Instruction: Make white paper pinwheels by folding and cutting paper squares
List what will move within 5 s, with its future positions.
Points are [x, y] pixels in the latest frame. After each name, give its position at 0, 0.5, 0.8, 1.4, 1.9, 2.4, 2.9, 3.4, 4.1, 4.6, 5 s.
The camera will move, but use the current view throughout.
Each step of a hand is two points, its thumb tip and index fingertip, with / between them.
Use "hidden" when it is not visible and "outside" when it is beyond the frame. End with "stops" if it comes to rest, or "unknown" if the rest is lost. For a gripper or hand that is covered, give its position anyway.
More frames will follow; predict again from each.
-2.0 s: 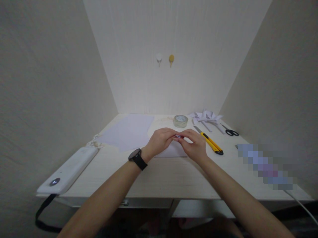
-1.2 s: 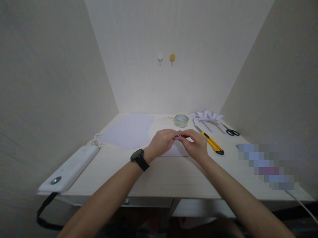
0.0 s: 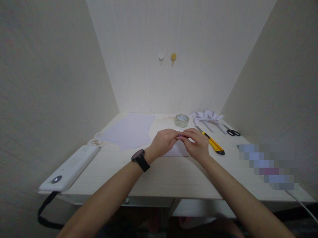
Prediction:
rolled white paper stick: [179, 137] [179, 137] [176, 137] [172, 136] [162, 140] [160, 145] [160, 146] [162, 146] [162, 146] [162, 143] hidden
left hand: [179, 137]/[182, 136] [179, 137]/[184, 136] [181, 136]/[184, 134] [177, 136]/[179, 137] [171, 142]/[174, 144] [170, 147]/[174, 149] [169, 149]/[173, 152] [170, 148]/[172, 150] [171, 148]/[172, 151] [169, 146]/[170, 148] [168, 146]/[170, 149]
right hand: [179, 136]/[178, 137] [180, 136]/[178, 138] [181, 133]/[181, 136] [179, 135]/[180, 137] [177, 145]/[175, 148] [177, 152]/[179, 158] [182, 155]/[182, 161] [176, 151]/[176, 155] [176, 153]/[178, 157] [177, 146]/[175, 145] [176, 146]/[173, 147]

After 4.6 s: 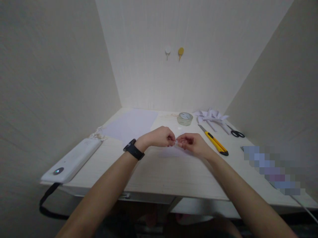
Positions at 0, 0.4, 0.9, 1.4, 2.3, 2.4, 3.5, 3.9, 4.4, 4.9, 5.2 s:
rolled white paper stick: [164, 140] hidden hidden hidden [162, 139] [162, 139] [161, 134] [167, 135] [168, 132] [168, 134] [168, 135]
left hand: [171, 144]/[173, 145] [170, 143]/[172, 146] [171, 141]/[175, 144] [173, 138]/[174, 140] [173, 139]/[174, 140] [173, 140]/[174, 141] [172, 134]/[173, 135] [177, 139]/[180, 137] [175, 135]/[178, 133] [177, 135]/[179, 135] [177, 137]/[177, 136]
right hand: [180, 144]/[178, 143] [178, 143]/[176, 145] [177, 143]/[176, 146] [177, 141]/[177, 143] [177, 142]/[176, 144] [177, 143]/[175, 145] [184, 137]/[183, 140] [179, 139]/[179, 141] [181, 139]/[181, 136] [181, 136]/[180, 134] [180, 137]/[179, 137]

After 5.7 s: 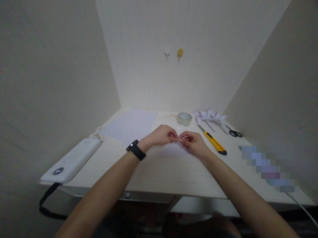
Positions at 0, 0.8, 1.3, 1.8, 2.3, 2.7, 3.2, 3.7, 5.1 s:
rolled white paper stick: [166, 138] hidden hidden hidden [156, 140] [154, 145] [151, 153] [147, 164] [147, 164]
folded white paper triangle: [174, 149] [174, 149] [174, 149] [174, 149] [174, 149] [180, 155] [190, 166] [206, 176] hidden
left hand: [176, 141]/[178, 141] [176, 144]/[176, 144] [177, 145]/[176, 145] [174, 138]/[169, 140] [170, 142]/[167, 143] [168, 145]/[165, 148] [169, 155]/[166, 156] [174, 141]/[170, 134] [179, 170]/[179, 169]
right hand: [178, 140]/[179, 140] [176, 144]/[178, 144] [176, 143]/[178, 145] [186, 131]/[187, 135] [182, 136]/[180, 131] [181, 140]/[178, 135] [191, 145]/[194, 141] [203, 146]/[204, 148] [221, 171]/[214, 167]

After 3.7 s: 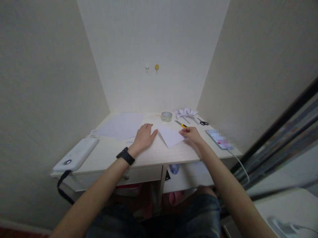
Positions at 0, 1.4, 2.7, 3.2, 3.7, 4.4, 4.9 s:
folded white paper triangle: [170, 136] [160, 154] [163, 133] [164, 133] [165, 132] [163, 115] [168, 129]
yellow utility knife: [184, 126] [184, 126] [184, 126] [184, 126] [186, 128] [190, 123] [186, 129]
left hand: [157, 130]/[154, 127] [161, 145]/[161, 145] [158, 135]/[157, 135] [164, 130]/[162, 133] [163, 131]/[161, 130] [163, 125]/[159, 120] [169, 135]/[164, 133]
right hand: [178, 132]/[180, 134] [183, 139]/[181, 139] [175, 141]/[175, 132] [172, 129]/[171, 130] [186, 130]/[188, 129] [191, 128]/[191, 126] [180, 135]/[182, 133]

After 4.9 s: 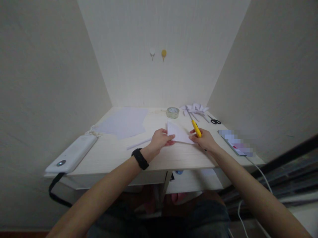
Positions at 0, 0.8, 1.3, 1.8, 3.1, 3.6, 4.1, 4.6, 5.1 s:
folded white paper triangle: [177, 134] [176, 136] [178, 137] [177, 136] [176, 136] [177, 136] [178, 141] [176, 141] [171, 137]
yellow utility knife: [197, 129] [191, 141] [191, 145] [192, 144] [191, 140] [194, 143] [202, 134] [193, 145] [193, 141]
left hand: [176, 136]/[170, 133] [173, 151]/[174, 146] [173, 151]/[174, 146] [175, 152]/[176, 144] [171, 147]/[175, 143] [170, 147]/[174, 143] [173, 146]/[173, 146] [174, 148]/[172, 147] [179, 142]/[177, 143]
right hand: [188, 136]/[191, 133] [196, 145]/[192, 137] [198, 149]/[190, 142] [198, 147]/[190, 141] [199, 141]/[189, 139] [200, 142]/[191, 141] [206, 139]/[200, 133] [199, 149]/[193, 142] [199, 145]/[192, 139]

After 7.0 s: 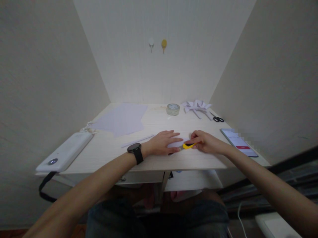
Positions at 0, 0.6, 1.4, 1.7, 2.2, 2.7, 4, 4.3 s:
folded white paper triangle: [174, 142] [174, 142] [176, 142] [176, 149] [176, 150] [176, 150] [176, 149] [175, 148]
yellow utility knife: [186, 146] [186, 145] [211, 132] [206, 138] [199, 148] [198, 147] [207, 146] [204, 143]
left hand: [179, 151]/[183, 141] [178, 150]/[183, 142] [175, 150]/[175, 147] [178, 144]/[177, 137] [179, 145]/[179, 138] [179, 145]/[179, 139] [177, 145]/[179, 140] [176, 143]/[177, 139]
right hand: [196, 145]/[185, 145] [196, 144]/[185, 144] [215, 138]/[213, 132] [213, 146]/[205, 137] [208, 155]/[196, 147] [205, 154]/[194, 146] [211, 152]/[201, 145] [207, 149]/[199, 142]

